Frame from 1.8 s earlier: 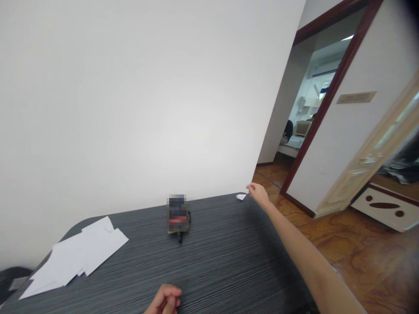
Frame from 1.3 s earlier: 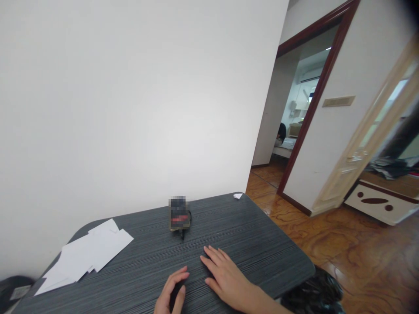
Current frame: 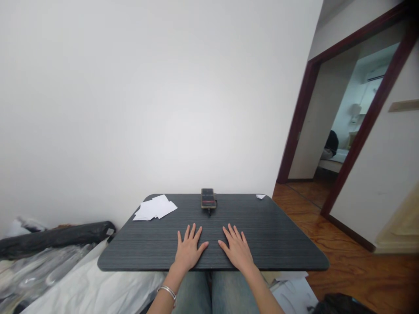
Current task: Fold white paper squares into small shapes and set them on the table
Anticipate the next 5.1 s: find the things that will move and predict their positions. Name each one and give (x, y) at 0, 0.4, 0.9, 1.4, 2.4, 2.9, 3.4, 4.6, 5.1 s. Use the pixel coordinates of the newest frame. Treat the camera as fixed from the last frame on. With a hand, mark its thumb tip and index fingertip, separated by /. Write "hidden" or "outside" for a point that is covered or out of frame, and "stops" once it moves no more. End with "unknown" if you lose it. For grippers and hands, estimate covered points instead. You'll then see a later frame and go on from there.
white paper sheet: (166, 208) (166, 208) (166, 210) (160, 208) (201, 238) (215, 248) (215, 233) (217, 243) (216, 235)
left hand: (207, 243)/(202, 228) (187, 237)/(189, 225) (167, 217)/(163, 208) (164, 213)/(163, 217) (192, 239)/(195, 236) (208, 244)/(209, 249) (210, 235)/(211, 230) (211, 245)/(213, 241) (213, 243)/(210, 248)

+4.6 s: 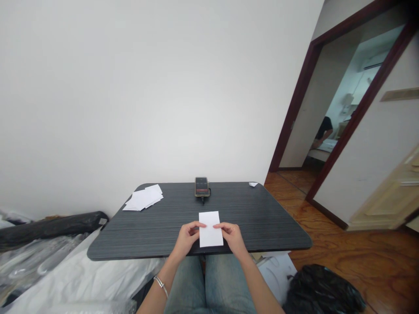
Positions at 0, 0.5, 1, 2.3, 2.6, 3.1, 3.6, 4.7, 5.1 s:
white paper sheet: (210, 229) (209, 222) (209, 226) (210, 228) (210, 229) (211, 228) (211, 228) (214, 225) (218, 221)
left hand: (204, 232)/(206, 228) (206, 230)/(203, 235) (204, 227)/(201, 221) (206, 228)/(207, 223) (206, 227)/(204, 216) (213, 232)/(214, 237) (214, 234)/(214, 236) (212, 230)/(212, 236) (205, 225)/(205, 231)
right hand: (217, 229)/(214, 228) (217, 226)/(214, 232) (216, 227)/(218, 236) (215, 225)/(216, 231) (216, 225)/(218, 232) (217, 225)/(219, 232) (216, 225)/(218, 232) (219, 224)/(220, 230) (223, 221)/(223, 226)

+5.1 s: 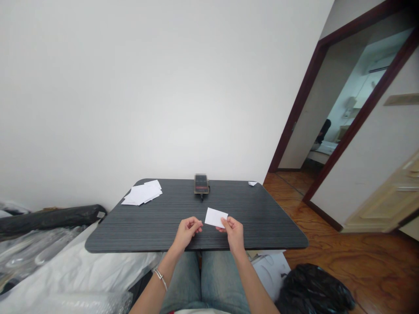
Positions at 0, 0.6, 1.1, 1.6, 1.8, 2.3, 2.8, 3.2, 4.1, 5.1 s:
white paper sheet: (216, 218) (210, 222) (210, 223) (205, 218) (204, 217) (206, 218) (206, 221) (211, 218) (209, 221) (207, 221)
left hand: (203, 222)/(203, 227) (208, 227)/(209, 233) (208, 227)/(208, 234) (204, 224)/(203, 230) (203, 223)/(203, 229) (205, 224)/(205, 230) (208, 229)/(208, 233) (204, 225)/(202, 229) (207, 229)/(208, 233) (209, 231)/(208, 234)
right hand: (221, 218)/(221, 224) (215, 221)/(214, 226) (209, 227)/(207, 233) (212, 225)/(213, 230) (214, 224)/(214, 228) (209, 227)/(207, 230) (208, 229)/(208, 232) (213, 225)/(213, 229) (209, 229)/(209, 233) (214, 223)/(214, 228)

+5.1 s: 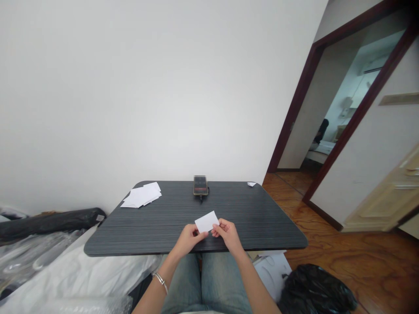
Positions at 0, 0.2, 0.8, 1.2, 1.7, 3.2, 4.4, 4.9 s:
white paper sheet: (207, 222) (208, 224) (208, 226) (207, 228) (207, 233) (208, 236) (205, 230) (206, 234)
left hand: (208, 232)/(208, 235) (206, 227)/(207, 226) (205, 226)/(201, 230) (205, 227)/(201, 230) (204, 228)/(207, 227) (208, 230)/(206, 228) (209, 231)/(207, 226) (209, 229)/(207, 233)

